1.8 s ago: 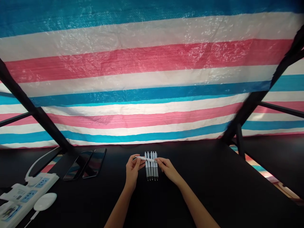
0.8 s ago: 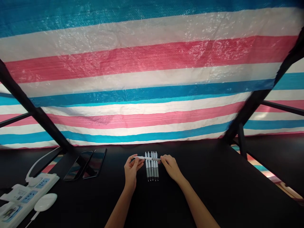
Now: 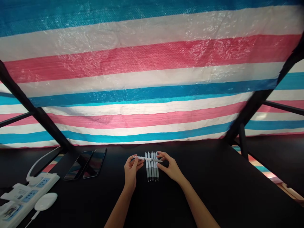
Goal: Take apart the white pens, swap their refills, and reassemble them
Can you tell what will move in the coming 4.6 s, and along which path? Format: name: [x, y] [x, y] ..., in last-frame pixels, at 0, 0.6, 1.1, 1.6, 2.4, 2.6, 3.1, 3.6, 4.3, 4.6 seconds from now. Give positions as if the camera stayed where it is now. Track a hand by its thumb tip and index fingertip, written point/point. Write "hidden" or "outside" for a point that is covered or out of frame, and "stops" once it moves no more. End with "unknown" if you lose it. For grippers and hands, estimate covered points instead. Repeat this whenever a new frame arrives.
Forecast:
white pen with grey grip: [148, 159] [145, 159] [141, 156] [142, 158] [146, 158] stops
left hand: [138, 156]/[138, 155] [136, 155]/[136, 159] [130, 154]/[131, 157] [132, 154]/[132, 157] [137, 155]/[136, 157] [141, 157]/[138, 157] stops
right hand: [157, 163]/[157, 152] [159, 159]/[157, 158] [163, 156]/[160, 156] [163, 157]/[160, 157] [160, 159]/[157, 158] [159, 159]/[156, 159] [160, 158]/[155, 159] [161, 157]/[159, 161] [159, 159]/[159, 161] [160, 159]/[159, 162]

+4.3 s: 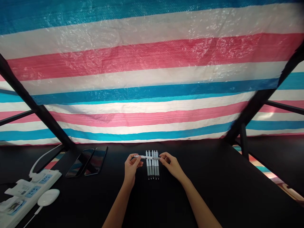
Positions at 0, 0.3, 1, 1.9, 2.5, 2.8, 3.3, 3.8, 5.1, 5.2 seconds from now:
white pen with grey grip: [148, 157] [148, 157] [149, 158] [142, 170] [141, 170] [141, 172] [140, 171] [140, 173] [132, 161] [132, 160]
left hand: [141, 156]/[139, 155] [141, 156]/[139, 155] [141, 156]/[139, 156] [138, 155]/[138, 151] [137, 154]/[134, 148] [138, 156]/[139, 151] [137, 156]/[133, 148] [138, 157]/[139, 152] [135, 162]/[134, 153] [135, 162]/[135, 153]
right hand: [160, 158]/[160, 159] [161, 157]/[159, 161] [160, 158]/[161, 166] [169, 149]/[164, 156] [169, 150]/[165, 156] [168, 151]/[165, 157] [170, 151]/[166, 157] [170, 151]/[166, 157] [167, 153]/[163, 159] [168, 153]/[161, 158]

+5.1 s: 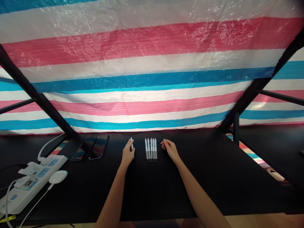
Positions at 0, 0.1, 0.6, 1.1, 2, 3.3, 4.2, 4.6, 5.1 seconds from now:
white pen with grey grip: [132, 147] [132, 147] [135, 145] [135, 139] stops
white pen with grey grip: [146, 150] [146, 150] [146, 150] [146, 149] [145, 150] [148, 142] [147, 146] stops
left hand: [135, 148]/[134, 140] [135, 148]/[135, 140] [136, 146]/[136, 139] [149, 152]/[149, 147] [146, 153]/[147, 153] [138, 143]/[135, 136] [141, 143]/[138, 155] stops
right hand: [164, 139]/[161, 145] [165, 138]/[159, 144] [165, 139]/[160, 145] [167, 138]/[167, 133] [169, 136]/[164, 137] [158, 143]/[155, 147] [156, 145]/[154, 150] [157, 144]/[154, 143] [158, 142]/[153, 143]

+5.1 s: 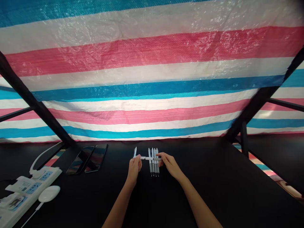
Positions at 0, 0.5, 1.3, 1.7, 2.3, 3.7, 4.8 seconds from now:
left hand: [141, 154]/[138, 167] [142, 155]/[139, 168] [141, 153]/[137, 167] [136, 152]/[132, 165] [135, 152]/[132, 165] [140, 154]/[137, 167] [140, 153]/[136, 167]
right hand: [160, 154]/[155, 155] [160, 155]/[155, 153] [155, 158]/[154, 166] [159, 157]/[158, 157] [162, 156]/[160, 155] [156, 160]/[154, 158] [155, 161]/[155, 156]

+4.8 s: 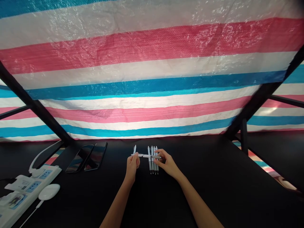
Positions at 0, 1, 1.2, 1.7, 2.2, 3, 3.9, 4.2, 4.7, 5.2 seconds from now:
white pen with grey grip: [146, 156] [146, 156] [146, 155] [145, 155] [146, 155] [145, 156] [145, 157] [136, 161] [135, 170] [140, 168]
left hand: [139, 152]/[135, 165] [138, 152]/[136, 164] [138, 152]/[136, 164] [137, 152]/[135, 164] [138, 152]/[135, 164] [138, 151]/[136, 165] [138, 151]/[141, 159] [133, 148]/[135, 152] [131, 150]/[130, 165] [134, 149]/[137, 159]
right hand: [154, 159]/[154, 154] [157, 156]/[158, 159] [159, 153]/[159, 161] [159, 154]/[159, 160] [159, 154]/[160, 162] [159, 154]/[161, 163] [157, 157]/[161, 167] [155, 159]/[159, 167] [161, 153]/[165, 161] [161, 152]/[164, 160]

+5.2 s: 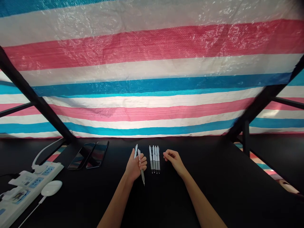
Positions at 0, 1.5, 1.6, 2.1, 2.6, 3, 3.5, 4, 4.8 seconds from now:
white pen with grey grip: [142, 167] [138, 158] [138, 157] [139, 151] [137, 148] stops
white pen with grey grip: [151, 160] [151, 160] [151, 160] [151, 160] [151, 156] [151, 156] [155, 152] [150, 155] [147, 155]
left hand: [136, 148]/[139, 158] [137, 151]/[137, 145] [138, 150]/[135, 145] [139, 155]/[141, 148] [140, 157]/[139, 148] [139, 156]/[140, 149] [140, 155]/[141, 147] [146, 152]/[147, 148] [144, 151]/[145, 152]
right hand: [163, 152]/[165, 159] [163, 152]/[165, 159] [163, 152]/[165, 159] [159, 156]/[156, 155] [149, 166]/[148, 163] [151, 164]/[148, 165] [157, 154]/[155, 150] [156, 155]/[152, 157] [156, 156]/[152, 159]

